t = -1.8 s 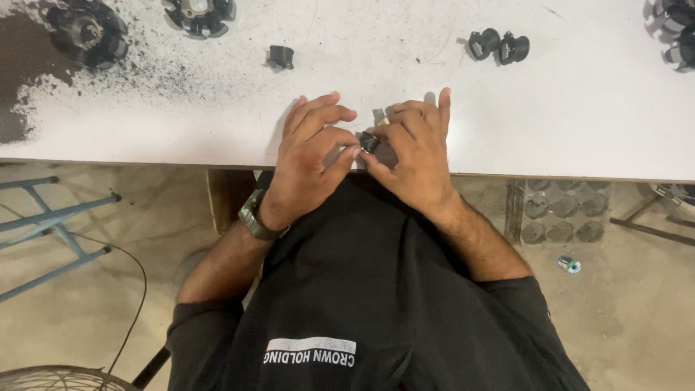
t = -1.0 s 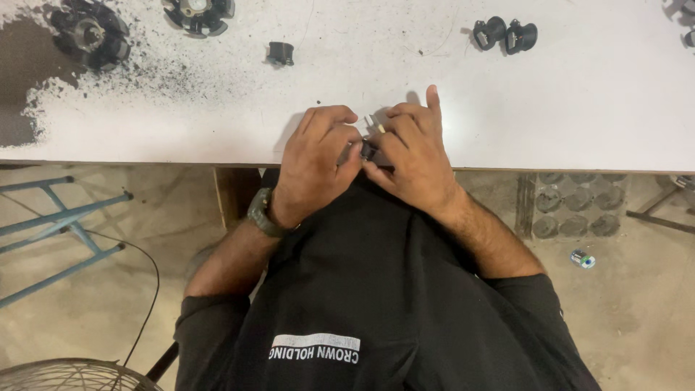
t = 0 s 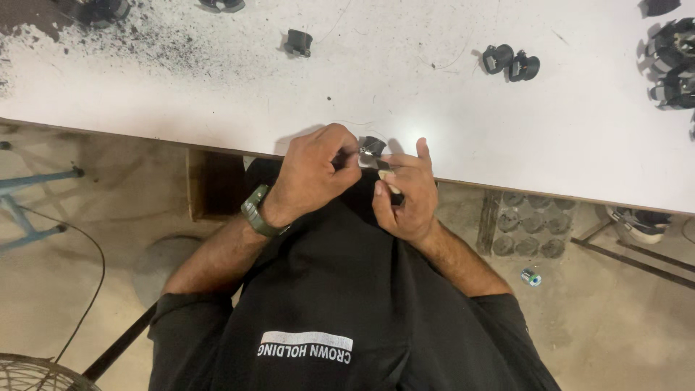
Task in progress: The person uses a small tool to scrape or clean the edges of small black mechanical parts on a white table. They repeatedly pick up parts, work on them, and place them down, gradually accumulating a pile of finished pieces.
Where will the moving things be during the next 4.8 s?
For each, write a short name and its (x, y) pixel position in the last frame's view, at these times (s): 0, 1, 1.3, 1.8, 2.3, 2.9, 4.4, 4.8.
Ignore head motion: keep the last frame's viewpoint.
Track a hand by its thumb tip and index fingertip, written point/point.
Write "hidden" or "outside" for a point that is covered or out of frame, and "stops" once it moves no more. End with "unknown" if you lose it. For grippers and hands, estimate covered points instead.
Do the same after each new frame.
small blade tool with taped handle: (387, 177) (392, 173) (474, 119) (402, 119) (387, 126) (373, 157) (378, 168) (373, 165)
small black coil bobbin: (371, 148) (380, 146) (491, 48) stops
small black coil bobbin: (299, 42) (299, 42) (299, 42) (360, 133) (369, 141) stops
left hand: (357, 156)/(350, 151) (364, 160)/(364, 150) (294, 66)/(298, 21) (350, 144)/(358, 114) (354, 149)/(360, 140) (353, 155)/(352, 150) stops
right hand: (382, 181)/(390, 176) (389, 159)/(391, 156) (463, 131)/(476, 114) (385, 158)/(389, 131) (363, 154)/(376, 131) (378, 164)/(382, 158) (380, 169)/(383, 167) (375, 164)/(376, 163)

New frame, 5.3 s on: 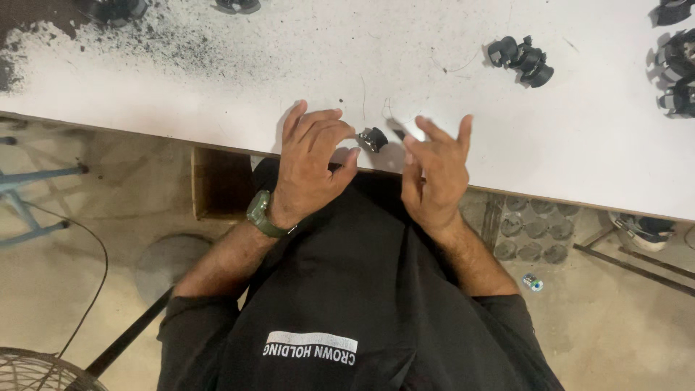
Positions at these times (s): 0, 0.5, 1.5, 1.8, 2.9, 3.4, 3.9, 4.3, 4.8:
small blade tool with taped handle: (404, 137) (391, 123) (399, 130) (385, 165) (579, 142) (452, 100) (476, 122) (419, 138) (398, 156)
black stator with metal hub: (237, 3) (237, 3) (237, 3) (237, 3) (237, 3) (237, 3) (353, 91) (392, 124) (374, 134)
left hand: (353, 151)/(352, 135) (352, 143)/(353, 134) (355, 153)/(353, 149) (360, 154)/(356, 152) unknown
right hand: (411, 150)/(406, 139) (367, 158)/(382, 131) (381, 156)/(389, 138) (387, 167)/(395, 159) (569, 145)/(572, 142) (444, 110)/(450, 87) (459, 132)/(477, 126) (423, 148)/(438, 140) (392, 153)/(402, 146)

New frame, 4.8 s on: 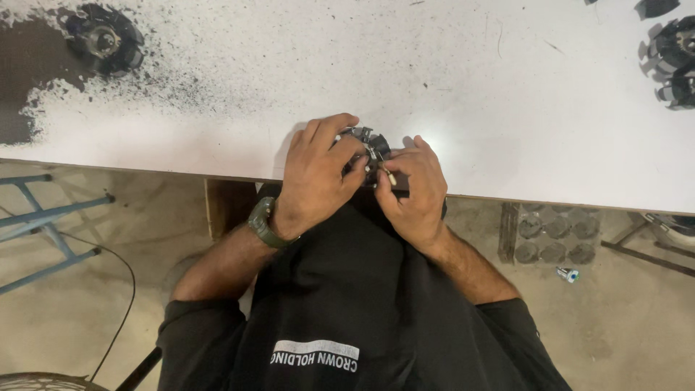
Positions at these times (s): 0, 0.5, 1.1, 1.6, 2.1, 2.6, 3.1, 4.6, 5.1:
small blade tool with taped handle: (388, 174) (388, 173) (389, 176) (397, 165) (394, 168) (390, 164) (385, 176) (480, 124) (516, 110)
black stator with metal hub: (362, 154) (363, 154) (362, 154) (359, 159) (364, 157) (366, 160) (366, 162) (467, 128) (502, 119)
black stator with metal hub: (104, 40) (104, 40) (104, 40) (104, 40) (104, 40) (104, 40) (104, 40) (100, 38) (294, 101)
left hand: (361, 163)/(359, 151) (367, 167)/(366, 156) (363, 158)/(359, 153) (354, 158)/(343, 145) (355, 152)/(352, 133) (356, 156)/(361, 143) (353, 157)/(353, 143) (162, 40)/(62, 11) (329, 130)/(289, 42)
right hand: (382, 171)/(390, 164) (382, 167)/(386, 160) (381, 170)/(387, 163) (391, 164)/(399, 161) (385, 162)/(393, 156) (383, 162)/(389, 155) (374, 170)/(378, 161) (475, 126)/(485, 121) (514, 117)/(527, 113)

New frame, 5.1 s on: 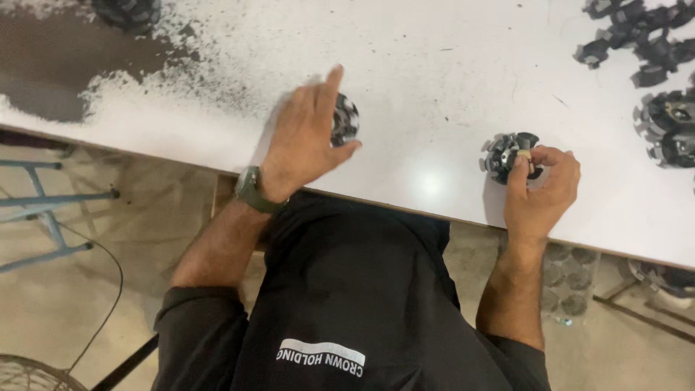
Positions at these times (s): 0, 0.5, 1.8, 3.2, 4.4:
small blade tool with taped handle: (525, 153) (420, 188) (399, 188) (404, 188) (405, 183)
black stator with metal hub: (331, 119) (381, 173) (377, 170) stops
left hand: (355, 150)/(335, 70) (385, 187)/(384, 172) (379, 176)/(376, 171) (376, 173)/(373, 169) (370, 164)/(371, 149)
right hand: (522, 159)/(534, 156) (421, 192)/(433, 186) (392, 183)/(397, 174) (396, 184)/(404, 178) (396, 176)/(403, 170)

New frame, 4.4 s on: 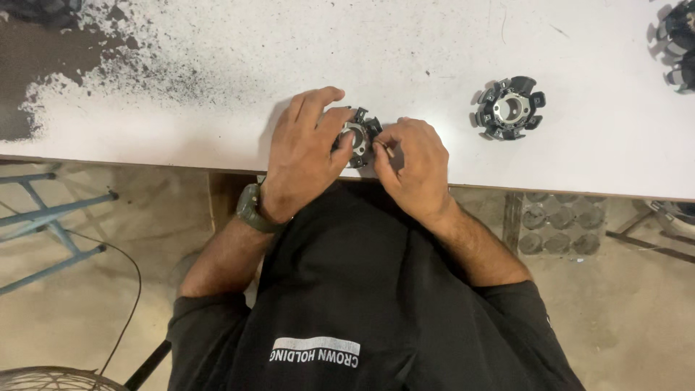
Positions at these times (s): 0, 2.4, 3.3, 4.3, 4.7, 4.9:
small blade tool with taped handle: (388, 151) (518, 95) (413, 152) (402, 152) stops
black stator with metal hub: (354, 138) (506, 100) stops
black stator with metal hub: hidden (80, 19) (374, 135) stops
left hand: (347, 135)/(345, 119) outside (384, 149)/(377, 131) (376, 141)/(372, 136) stops
right hand: (378, 144)/(383, 137) (516, 98)/(527, 93) (414, 157)/(424, 147) (395, 150)/(400, 138) stops

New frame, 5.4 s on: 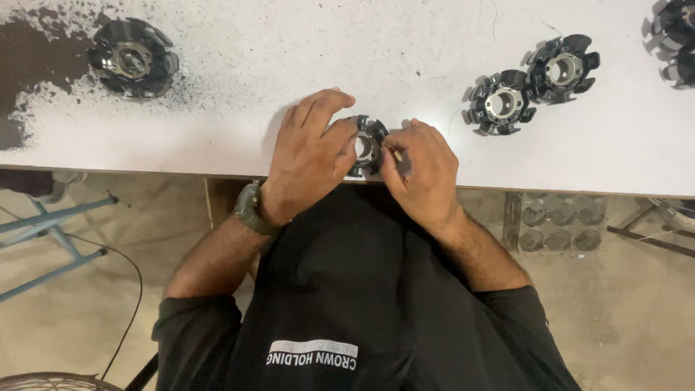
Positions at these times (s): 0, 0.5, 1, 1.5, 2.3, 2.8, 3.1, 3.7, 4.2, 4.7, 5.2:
small blade tool with taped handle: (396, 155) (389, 162) (387, 163) (376, 143) (422, 136) (380, 147) (369, 141) (364, 138) (360, 138) (372, 137) (375, 134)
black stator with metal hub: (362, 146) (365, 151) (365, 152) (372, 149) (479, 7) stops
black stator with metal hub: (130, 59) (130, 59) (130, 59) (130, 59) (298, 117) (339, 129) stops
left hand: (350, 141)/(353, 127) (355, 146)/(355, 136) (344, 150)/(340, 144) (352, 157)/(350, 151) (322, 135)/(287, 57) (349, 142)/(340, 120) (339, 129)/(335, 119) (341, 130)/(334, 128) (340, 131)/(335, 126) (338, 128)/(326, 107) (335, 116)/(336, 105)
right hand: (386, 150)/(390, 141) (379, 159)/(382, 149) (379, 157)/(381, 149) (379, 149)/(377, 145) (425, 142)/(434, 134) (380, 150)/(387, 141) (362, 139)/(361, 128) (358, 137)/(360, 127) (357, 140)/(355, 129) (364, 131)/(366, 123) (365, 132)/(368, 123)

